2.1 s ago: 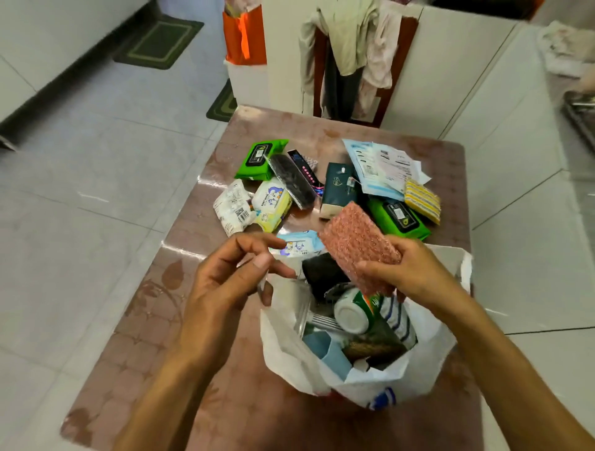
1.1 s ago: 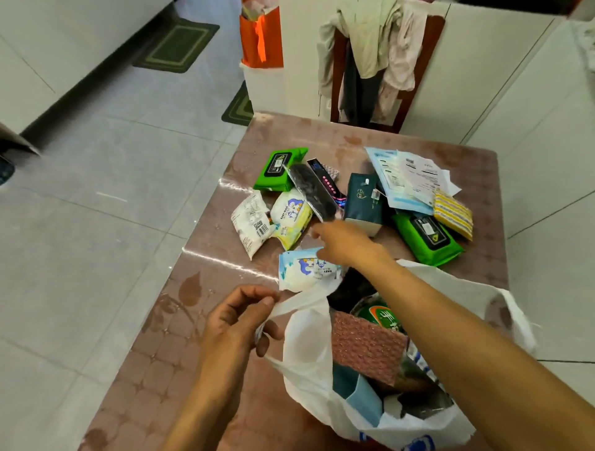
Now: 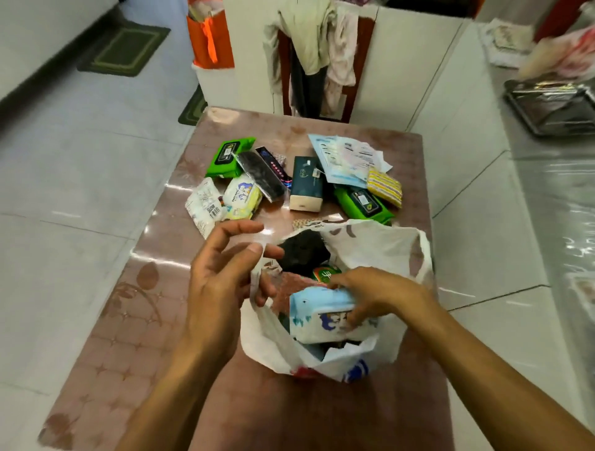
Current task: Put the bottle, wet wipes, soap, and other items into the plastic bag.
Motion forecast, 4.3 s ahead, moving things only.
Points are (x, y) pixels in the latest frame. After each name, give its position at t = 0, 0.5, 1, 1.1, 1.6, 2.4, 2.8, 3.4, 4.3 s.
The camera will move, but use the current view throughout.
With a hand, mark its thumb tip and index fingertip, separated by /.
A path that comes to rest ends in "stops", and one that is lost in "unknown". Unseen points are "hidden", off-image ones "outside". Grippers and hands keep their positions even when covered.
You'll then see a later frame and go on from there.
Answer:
white plastic shopping bag: (333, 307) (347, 334) (343, 338) (346, 333) (354, 293) (344, 297) (341, 316) (301, 315) (352, 254)
tan woven scouring sponge: (305, 223) (305, 223) (305, 223) (305, 223) (305, 223) (306, 214) (313, 240) (295, 296) (285, 276)
left hand: (258, 250)/(264, 235) (265, 276)/(275, 269) (257, 258)/(266, 250) (271, 258)/(277, 248) (277, 231)/(285, 230) (255, 234)/(271, 238) (243, 239)/(258, 233) (249, 253)/(271, 260) (283, 201)/(302, 216)
right hand: (348, 327)/(332, 289) (417, 267)/(426, 247) (413, 259)/(417, 261) (412, 249)/(422, 253) (342, 228)/(344, 229) (311, 228)/(316, 224) (336, 249)/(322, 223) (317, 325)/(306, 282) (354, 225)/(380, 203)

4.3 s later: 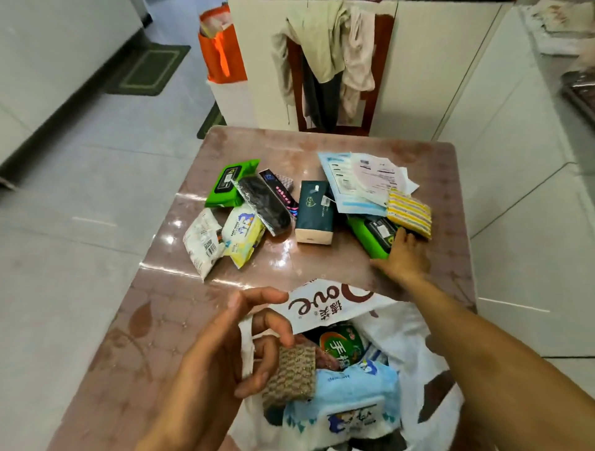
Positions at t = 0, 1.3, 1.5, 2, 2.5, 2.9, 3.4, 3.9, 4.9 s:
white plastic shopping bag: (349, 372) (340, 424) (322, 418) (328, 368) (329, 347) (336, 340) (326, 362) (321, 370) (296, 329)
green wet wipes pack: (377, 233) (344, 297) stops
yellow striped sponge: (409, 213) (409, 213) (409, 213) (409, 213) (403, 212) (387, 226) (369, 205) (322, 371) (289, 393)
left hand: (244, 296)/(284, 298) (207, 342)/(245, 325) (184, 298)/(227, 276) (238, 297)/(256, 288) (259, 234)/(290, 249) (275, 228)/(296, 242) (215, 262)/(236, 249) (188, 277)/(215, 273) (198, 250)/(231, 259)
right hand: (370, 262)/(402, 234) (452, 362)/(454, 374) (461, 302)/(424, 322) (443, 294)/(428, 328) (401, 234)/(408, 207) (392, 249)/(401, 214) (369, 224)/(369, 178) (317, 409)/(309, 308) (291, 231)/(326, 203)

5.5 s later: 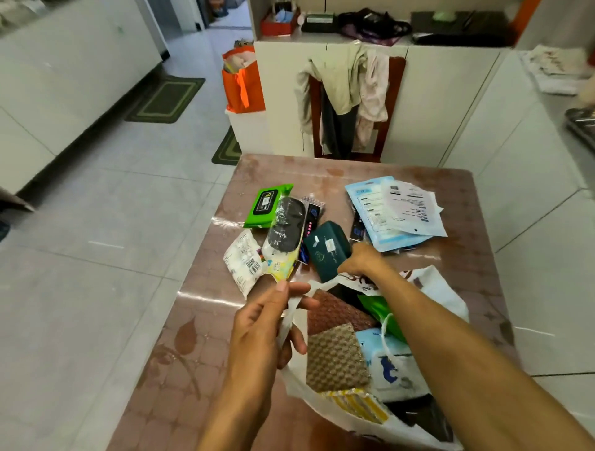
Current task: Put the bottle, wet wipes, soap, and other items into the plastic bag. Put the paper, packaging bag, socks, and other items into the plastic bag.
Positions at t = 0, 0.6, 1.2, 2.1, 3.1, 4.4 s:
white plastic shopping bag: (372, 358) (369, 344) (386, 380) (382, 356) (383, 343) (383, 343)
dark green tissue pack: (328, 249) (325, 243) (359, 323) (330, 328) stops
light blue mask packets: (377, 215) (377, 215) (377, 215) (377, 215) (377, 215) (333, 66)
bunch of black fabric packets: (358, 228) (358, 228) (358, 228) (358, 228) (358, 228) (339, 135)
left hand: (283, 283)/(311, 288) (270, 294)/(297, 297) (290, 292)/(319, 280) (303, 304)/(323, 292) (344, 210)/(346, 208) (258, 262)/(261, 249)
right hand: (335, 273)/(348, 259) (319, 270)/(339, 225) (340, 345)/(388, 283) (483, 339)/(484, 314) (361, 244)/(386, 211) (362, 173)/(362, 166)

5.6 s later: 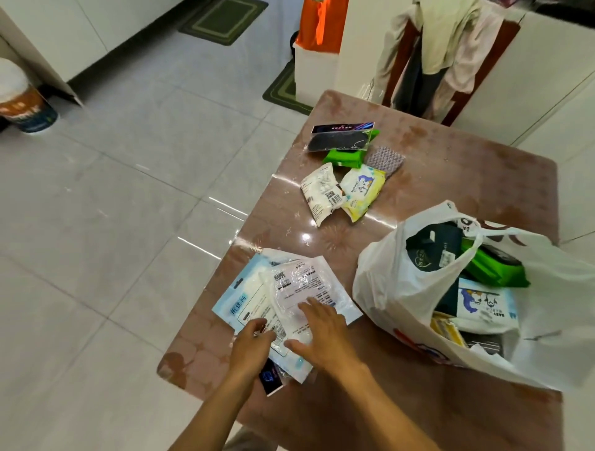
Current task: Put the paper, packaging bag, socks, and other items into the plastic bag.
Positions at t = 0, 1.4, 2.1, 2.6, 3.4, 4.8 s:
white plastic shopping bag: (456, 298) (425, 290) (463, 292) (463, 292) (463, 292) (482, 305)
white packet with pink mask: (310, 293) (481, 280) (502, 301) (502, 301) (502, 301) hidden
light blue mask packets: (253, 307) (266, 305) (266, 305) (274, 308) (290, 335) (494, 295)
white packet with green mask: (279, 258) (303, 270) stops
bunch of black fabric packets: (271, 377) (246, 311) stops
left hand: (273, 332)/(269, 320) (493, 261)/(497, 242) (344, 304)/(344, 295) (288, 326)/(246, 330) (277, 347)/(279, 322) (460, 221)/(457, 231)
right hand: (286, 343)/(300, 303) outside (481, 309)/(484, 277) (333, 355)/(328, 333) (384, 352)/(383, 342) (513, 281)/(507, 260)

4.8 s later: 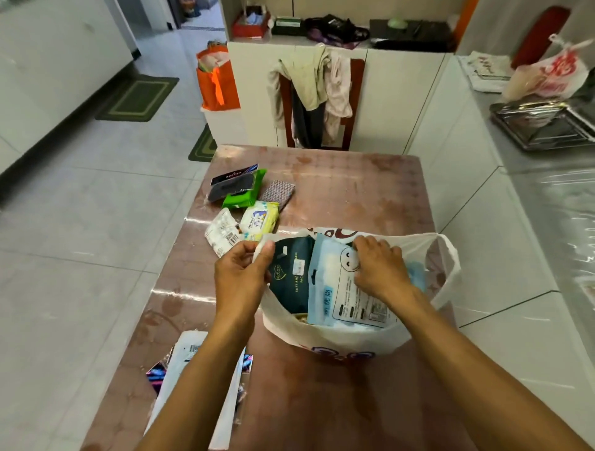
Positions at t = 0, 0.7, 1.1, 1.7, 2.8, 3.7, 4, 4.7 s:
white plastic shopping bag: (349, 298) (343, 293) (343, 293) (343, 293) (342, 300) (341, 296) (340, 291) (332, 286)
light blue mask packets: (355, 286) (401, 294) stops
white packet with green mask: (191, 381) (204, 381) (212, 384) (207, 386) (354, 276) (364, 299) (352, 306) (348, 298)
left hand: (266, 240)/(271, 248) (198, 399)/(162, 395) (209, 407)/(183, 398) (197, 409)/(175, 395) (266, 279)/(279, 277) (283, 281)/(290, 264) (295, 287)/(298, 268) (347, 344)/(360, 303)
right hand: (363, 270)/(356, 253) (284, 384)/(272, 382) (284, 396)/(274, 399) (250, 439)/(241, 408) (357, 266)/(342, 255) (398, 300)/(406, 292) (368, 351)/(376, 315) (429, 259)/(429, 275)

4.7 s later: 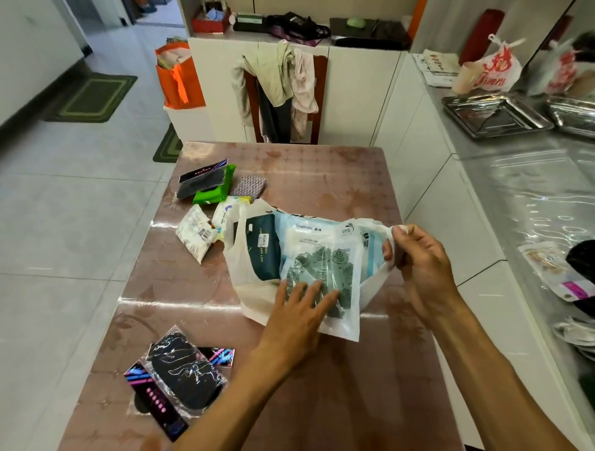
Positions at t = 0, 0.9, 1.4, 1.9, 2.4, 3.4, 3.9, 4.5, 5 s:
white plastic shopping bag: (307, 270) (309, 272) (328, 271) (328, 271) (328, 271) (327, 285) (331, 289) stops
white packet with green mask: (322, 277) (341, 270) (322, 269) (322, 269) (322, 269) (322, 269) (322, 269) hidden hidden
bunch of black fabric packets: (179, 377) (179, 377) (179, 377) (179, 367) (182, 382) (326, 266) stops
yellow and white wipes pack: (228, 212) (228, 212) (228, 212) (228, 212) (228, 212) (228, 212) (228, 212) (227, 219) (236, 236)
left hand: (323, 320)/(333, 281) (346, 285)/(333, 242) (246, 308)/(237, 287) (185, 379)/(146, 403) (178, 404)/(180, 406) (257, 225)/(261, 238) (203, 232)/(219, 240) (215, 236)/(202, 225) (211, 237)/(201, 230)
right hand: (390, 230)/(391, 244) (387, 216)/(389, 192) (327, 253)/(327, 233) (227, 389)/(218, 377) (179, 395)/(193, 374) (342, 262)/(337, 248) (290, 221)/(278, 201) (238, 214)/(217, 198) (240, 226)/(231, 213)

